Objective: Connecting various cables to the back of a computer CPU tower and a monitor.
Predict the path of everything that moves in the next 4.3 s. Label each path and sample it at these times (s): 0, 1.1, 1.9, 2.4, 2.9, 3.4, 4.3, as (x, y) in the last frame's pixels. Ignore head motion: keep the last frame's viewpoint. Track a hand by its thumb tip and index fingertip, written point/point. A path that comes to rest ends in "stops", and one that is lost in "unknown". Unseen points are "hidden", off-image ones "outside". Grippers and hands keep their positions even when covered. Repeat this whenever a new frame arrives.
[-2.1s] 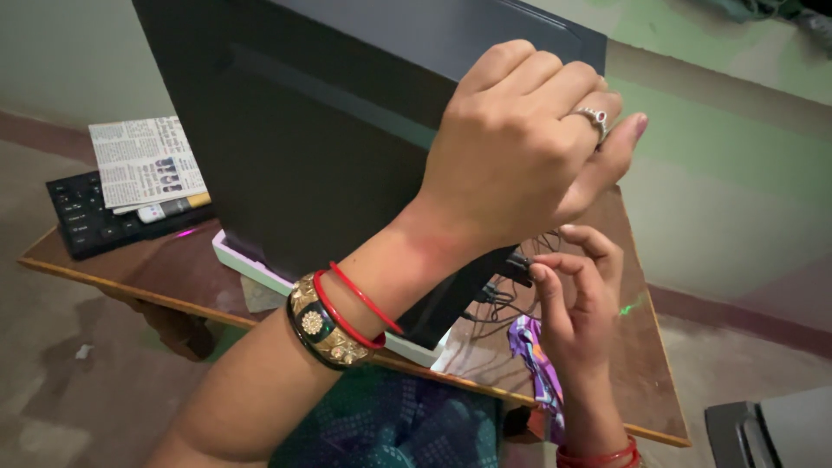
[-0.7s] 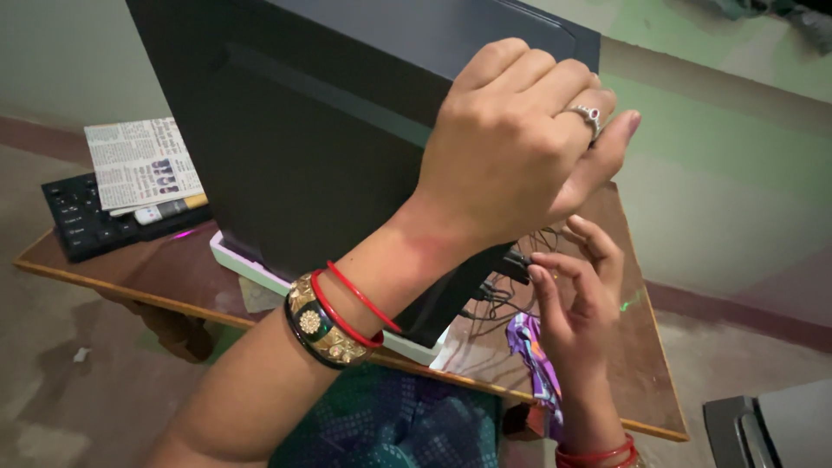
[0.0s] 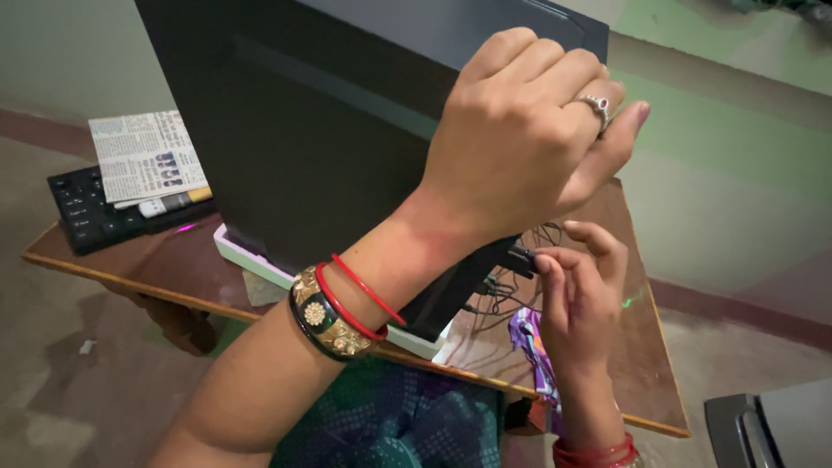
right hand: (540, 257)/(543, 252) (552, 253)/(540, 249) (544, 259)/(543, 254) (527, 266)/(531, 248) (528, 265)/(535, 250) (528, 267)/(535, 252) (518, 274)/(523, 254)

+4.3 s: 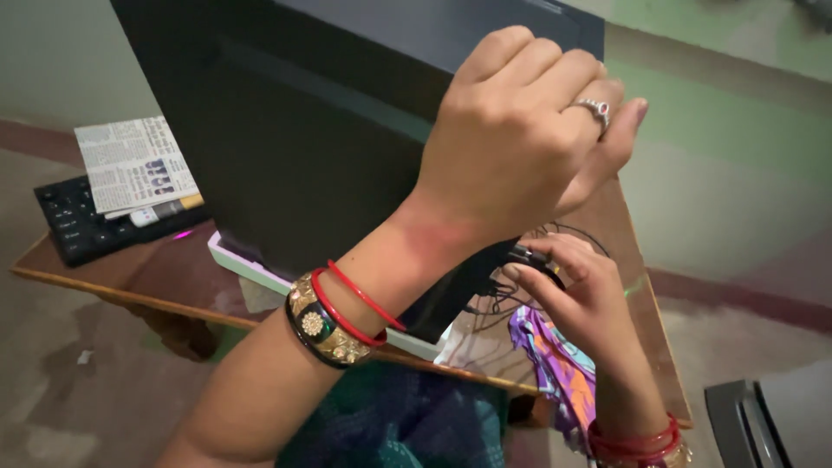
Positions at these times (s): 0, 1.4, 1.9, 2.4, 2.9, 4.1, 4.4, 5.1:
black VGA cable: (523, 259) (523, 259) (524, 256) (526, 257) (583, 243) (539, 259) (561, 245) (790, 70)
left hand: (630, 101)/(596, 105) (632, 99)/(601, 97) (636, 100)/(603, 99) (638, 96)/(605, 98) (626, 97)/(602, 101) (635, 95)/(609, 99) (632, 94)/(609, 96) (629, 97)/(614, 89)
right hand: (514, 271)/(518, 251) (542, 263)/(544, 253) (524, 265)/(526, 247) (538, 268)/(537, 253) (597, 247)/(590, 231) (532, 268)/(536, 247) (567, 255)/(565, 237) (763, 86)/(766, 80)

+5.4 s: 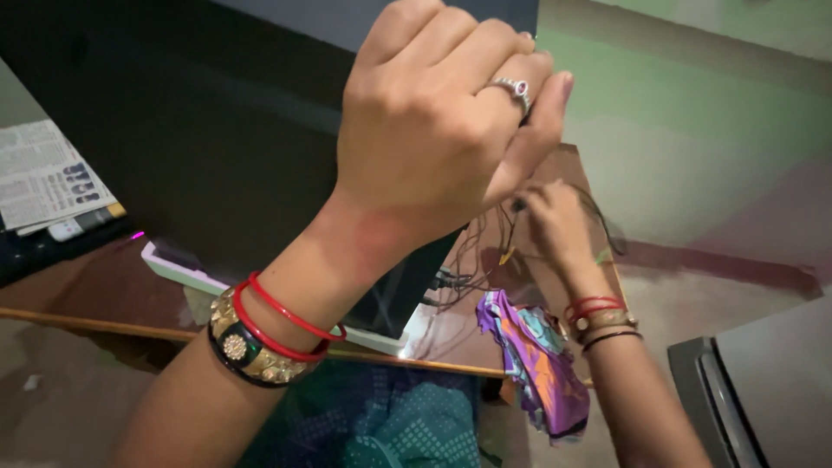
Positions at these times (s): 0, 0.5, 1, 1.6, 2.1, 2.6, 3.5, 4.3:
black VGA cable: (585, 202) (595, 218) stops
bunch of thin black USB and audio cables: (455, 283) (455, 283) (446, 281) (457, 270) (462, 279) (486, 275) (461, 288) (471, 292)
left hand: (544, 82)/(523, 83) (532, 81)/(516, 78) (528, 85)/(514, 86) (530, 83)/(515, 80) (540, 77)/(518, 78) (549, 75)/(499, 102) (553, 77)/(493, 113) (548, 83)/(530, 93)
right hand: (531, 209)/(521, 197) (487, 246)/(476, 229) (459, 276)/(468, 279) (471, 279)/(474, 269) (462, 290)/(473, 291) (497, 286)/(501, 289) (454, 285)/(455, 278) (469, 295)/(472, 289)

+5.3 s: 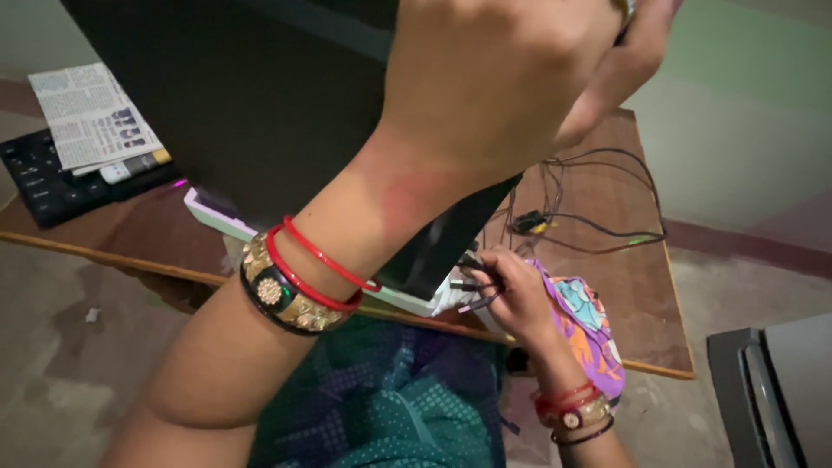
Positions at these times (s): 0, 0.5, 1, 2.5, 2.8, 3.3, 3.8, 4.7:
black CPU tower: (296, 101) (296, 101) (296, 101) (440, 58) (444, 78) (346, 95) stops
white foam base tray: (230, 227) (230, 227) (230, 227) (364, 275) (369, 277) (379, 283) stops
black VGA cable: (651, 186) (651, 186) (651, 186) (651, 186) (651, 186) (651, 186) (651, 186) (697, 51)
bunch of thin black USB and audio cables: (478, 279) (581, 204) (546, 190) (556, 201) (556, 201) (556, 201) (556, 201) (609, 81)
purple patterned cloth: (582, 328) (582, 328) (582, 328) (582, 328) (582, 328) (549, 327) (629, 299) (612, 132)
left hand: (644, 4)/(583, 49) outside/(588, 41) (289, 54)/outside (199, 165)/(200, 134) (236, 110)/(261, 104) (205, 228)/(169, 139) (602, 233)/(631, 203) (628, 99)/(614, 48)
right hand: (478, 275)/(476, 262) (575, 193)/(577, 182) (532, 185)/(533, 156) (637, 41)/outside (608, 79)/(602, 51) (539, 316)/(541, 274) (614, 293)/(634, 267) (601, 123)/(609, 108)

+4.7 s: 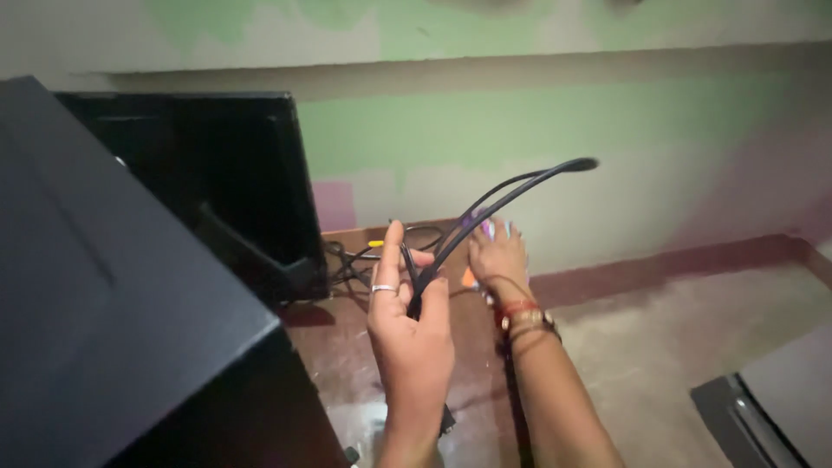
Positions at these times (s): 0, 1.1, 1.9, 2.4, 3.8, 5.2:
black CPU tower: (117, 325) (117, 325) (117, 325) (117, 325) (117, 325) (266, 308)
black VGA cable: (487, 214) (495, 242) (518, 246) (506, 247) (487, 336) (509, 395)
bunch of thin black USB and audio cables: (410, 266) (421, 275) (414, 287) (402, 286) (427, 374) outside
purple patterned cloth: (487, 247) outside (490, 273) (380, 249) (553, 419) outside
left hand: (442, 280)/(401, 227) (453, 287)/(437, 245) (450, 309)/(404, 246) (440, 299)/(388, 247) (445, 412)/(438, 370) outside
right hand: (471, 244)/(474, 225) outside/(573, 437) (481, 266)/(497, 246) (411, 264)/(415, 245) (590, 354)/(546, 329) (379, 307)/(331, 221)

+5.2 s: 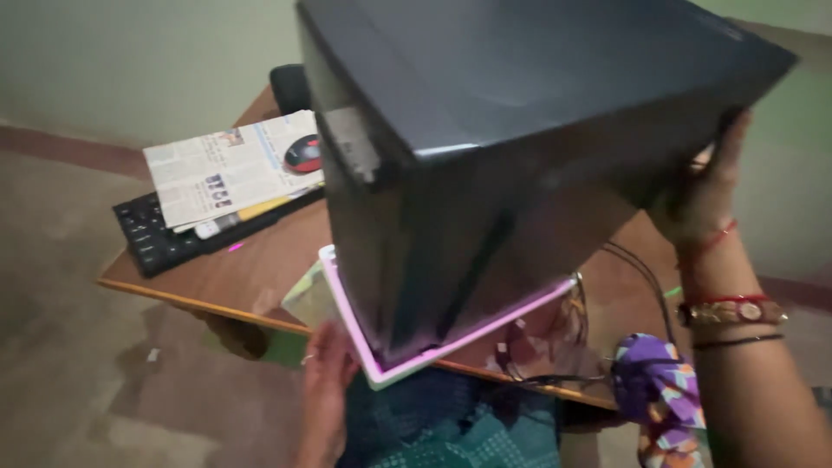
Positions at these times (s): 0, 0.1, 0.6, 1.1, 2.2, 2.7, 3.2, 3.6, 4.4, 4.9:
black CPU tower: (494, 169) (501, 169) (520, 169) (531, 160) (652, 94) outside outside outside (764, 232) (716, 217)
white foam base tray: (449, 344) (440, 350) (438, 360) (426, 359) (516, 337) (738, 356) (755, 359) (784, 365) (674, 389) (639, 372)
left hand: (333, 342)/(334, 325) (337, 339)/(340, 321) (325, 334)/(341, 321) (338, 291)/(355, 295) (440, 208)/(436, 185) (679, 204)/(670, 225) (691, 221)/(685, 244) (639, 225)/(639, 244) (554, 259)/(546, 282) (609, 205)/(611, 221)
right hand: (754, 121)/(667, 88) (746, 127)/(673, 82) (751, 124)/(687, 83) (758, 126)/(696, 78) outside unknown

